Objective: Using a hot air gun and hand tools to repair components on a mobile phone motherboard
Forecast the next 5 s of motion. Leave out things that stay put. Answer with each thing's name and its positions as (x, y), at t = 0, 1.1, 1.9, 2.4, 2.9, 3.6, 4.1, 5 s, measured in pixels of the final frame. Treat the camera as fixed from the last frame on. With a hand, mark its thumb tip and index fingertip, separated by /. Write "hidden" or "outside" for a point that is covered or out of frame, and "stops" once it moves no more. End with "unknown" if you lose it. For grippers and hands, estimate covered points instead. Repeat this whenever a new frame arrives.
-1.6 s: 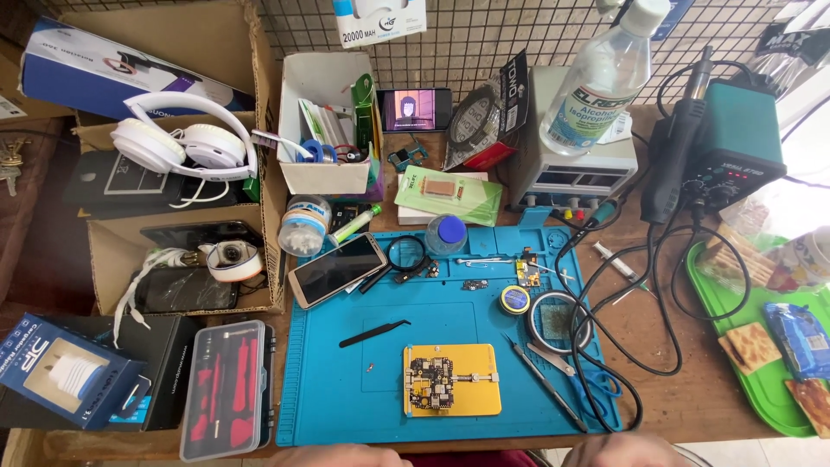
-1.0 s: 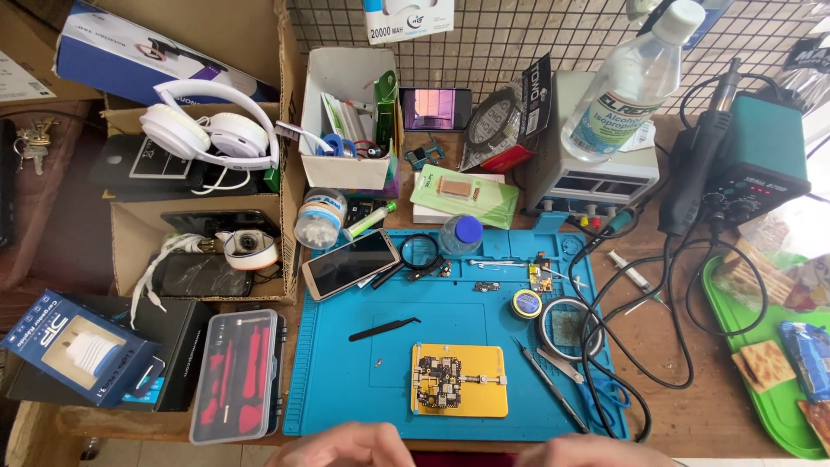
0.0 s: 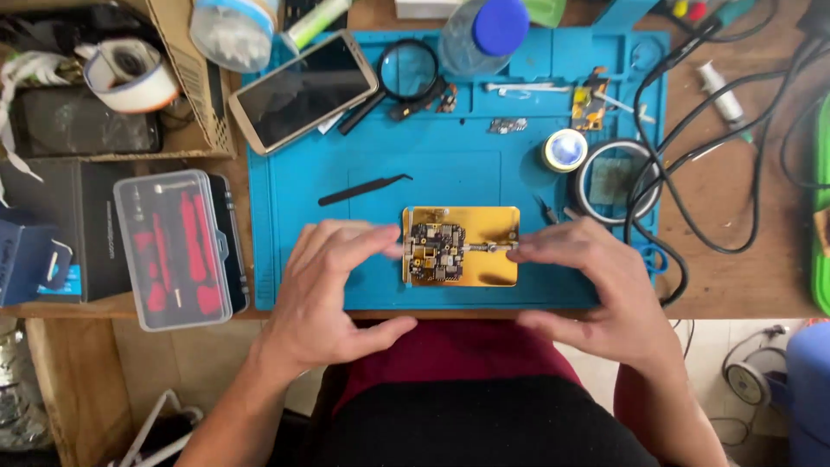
gold board holder with phone motherboard: (460, 246) (463, 244) (462, 244) (465, 243) (468, 244) (468, 240) (456, 246) (455, 286)
grey metal precision knife: (547, 213) (547, 213) (547, 213) (547, 213) (547, 213) (547, 213) (547, 213) (555, 228)
left hand: (417, 319)/(392, 233) (440, 285)/(433, 204) (441, 278)/(435, 202) (442, 276)/(438, 203) (453, 281)/(445, 213) (421, 321)/(396, 159) (394, 253)/(451, 147) (363, 235)/(504, 178)
right hand: (518, 320)/(522, 257) (459, 278)/(475, 216) (452, 278)/(470, 214) (454, 277)/(474, 213) (459, 282)/(490, 222) (451, 300)/(519, 215) (462, 318)/(508, 226) (570, 250)/(600, 256)

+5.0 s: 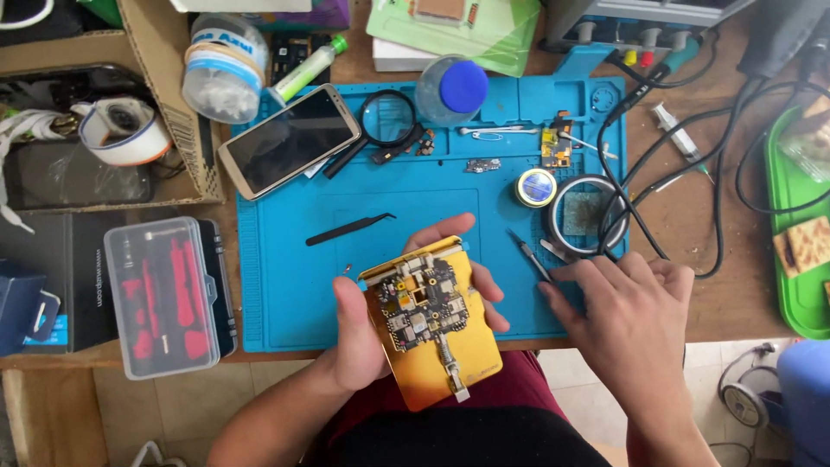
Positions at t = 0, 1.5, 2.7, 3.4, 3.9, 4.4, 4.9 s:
gold board holder with phone motherboard: (431, 324) (447, 372) (443, 349) (461, 371) (469, 373) stops
grey metal precision knife: (534, 259) (532, 337) (593, 267) (613, 240) (609, 242) (590, 242) (583, 240)
left hand: (340, 283)/(471, 221) (381, 345)/(508, 281) (359, 312)/(491, 250) (391, 309)/(516, 308) (409, 325)/(523, 315) (417, 325)/(526, 315) (420, 321)/(529, 314)
right hand: (542, 282)/(570, 286) (540, 341)/(545, 331) (604, 302)/(635, 289) (705, 217)/(665, 211) (650, 220)/(616, 217) (636, 216)/(597, 223) (624, 218)/(588, 225)

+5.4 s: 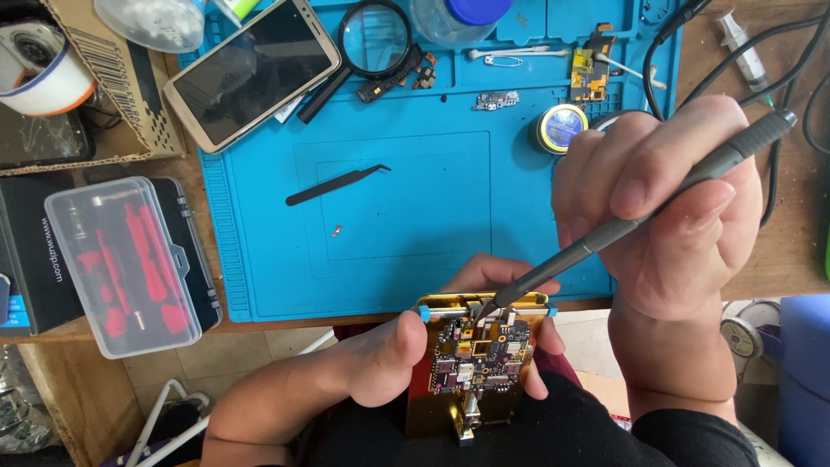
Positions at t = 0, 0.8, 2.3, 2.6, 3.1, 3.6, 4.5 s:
right hand: (713, 193)/(635, 195) (691, 187)/(622, 196) (716, 196)/(638, 199) (715, 197)/(638, 199) (718, 195)/(639, 201) (715, 197)/(636, 198) (708, 207)/(635, 206)

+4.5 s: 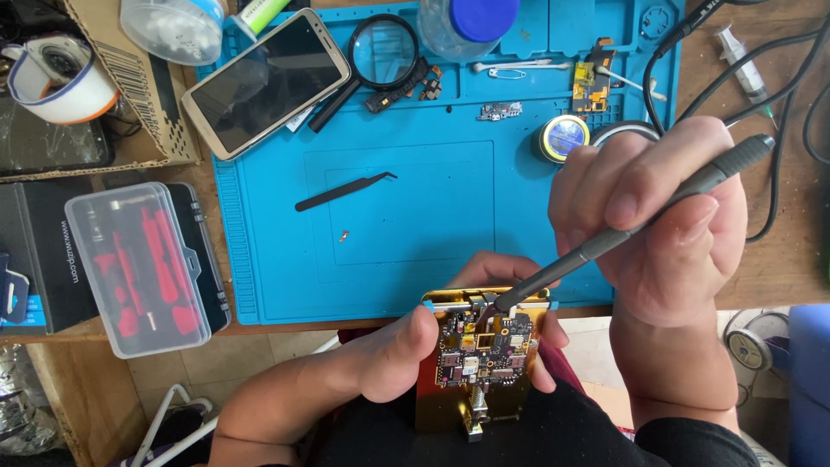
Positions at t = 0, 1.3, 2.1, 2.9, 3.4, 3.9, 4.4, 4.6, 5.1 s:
gold board holder with phone motherboard: (480, 358) (477, 355) (460, 334) (456, 334) (435, 350) (425, 357) (424, 369) (420, 373) (428, 379)
grey metal precision knife: (624, 228) (688, 229) (705, 202) (732, 245) (579, 175) (424, 181) stops
black curved tweezers: (344, 191) (344, 191) (344, 191) (344, 191) (344, 191) (344, 191) (344, 191) (334, 187) (361, 167)
left hand: (427, 317)/(541, 281) (420, 299)/(532, 271) (387, 253)/(520, 243) (383, 261)/(511, 237) (345, 278)/(497, 247) (336, 282)/(487, 253) (325, 304)/(494, 261) (323, 319)/(492, 267) (331, 328)/(503, 273)
right hand: (694, 209)/(628, 210) (766, 184)/(675, 193) (700, 185)/(699, 154) (776, 160)/(682, 171) (591, 189)/(572, 186) (483, 228)/(469, 212) (362, 183)/(354, 157) (352, 153)/(377, 163) (398, 177)/(418, 157)

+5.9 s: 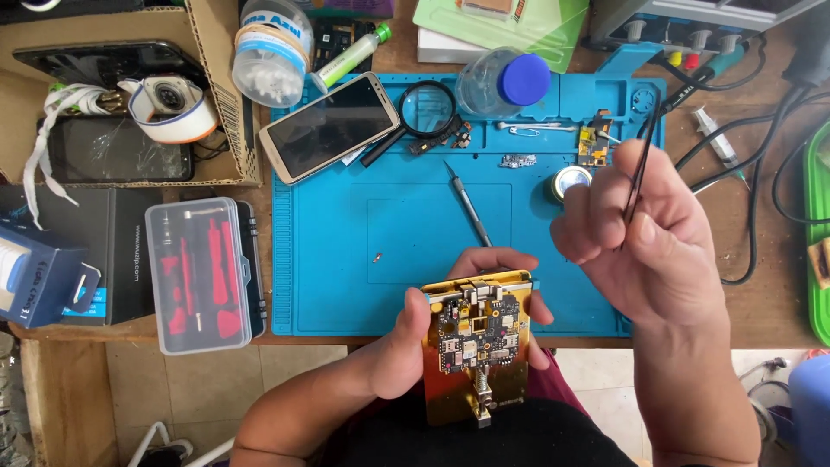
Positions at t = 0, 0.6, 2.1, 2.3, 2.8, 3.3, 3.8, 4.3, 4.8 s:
gold board holder with phone motherboard: (477, 348) (476, 333) (485, 326) stops
black curved tweezers: (641, 169) (623, 287) (558, 275) (558, 273) (560, 274) (562, 274) (564, 273) (573, 270) (586, 264)
left hand: (416, 290)/(525, 267) (422, 294)/(516, 257) (448, 301)/(527, 254) (447, 299)/(526, 252) (451, 300)/(528, 253) (450, 297)/(526, 250) (444, 295)/(526, 252) (439, 294)/(530, 258) (436, 296)/(527, 261)
right hand: (638, 228)/(618, 158) (616, 299)/(589, 281) (547, 286)/(551, 274) (548, 285)/(553, 272) (551, 286)/(556, 275) (552, 285)/(558, 277) (557, 283)/(563, 275) (564, 280)/(572, 271) (575, 276)/(585, 267)

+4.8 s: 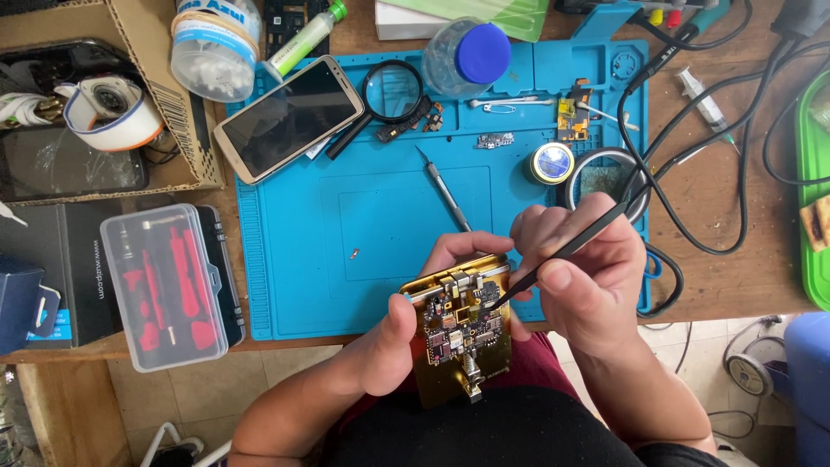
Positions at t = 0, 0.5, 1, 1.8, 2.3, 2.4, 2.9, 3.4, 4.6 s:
black curved tweezers: (558, 256) (593, 246) (586, 244) (589, 258) (602, 270) (603, 270) (593, 275) (662, 254) hidden
left hand: (396, 304)/(502, 251) (393, 299)/(497, 251) (393, 301)/(501, 255) (391, 303)/(502, 255) (392, 304)/(504, 256) (392, 304)/(505, 256) (393, 305)/(505, 256) (390, 304)/(505, 255) (386, 314)/(513, 277)
right hand: (546, 269)/(559, 257) (584, 257)/(595, 244) (573, 256)/(587, 241) (574, 270)/(586, 255) (586, 282)/(600, 262) (589, 282)/(603, 262) (568, 286)/(585, 268) (665, 263)/(659, 249) (568, 272)/(558, 261)

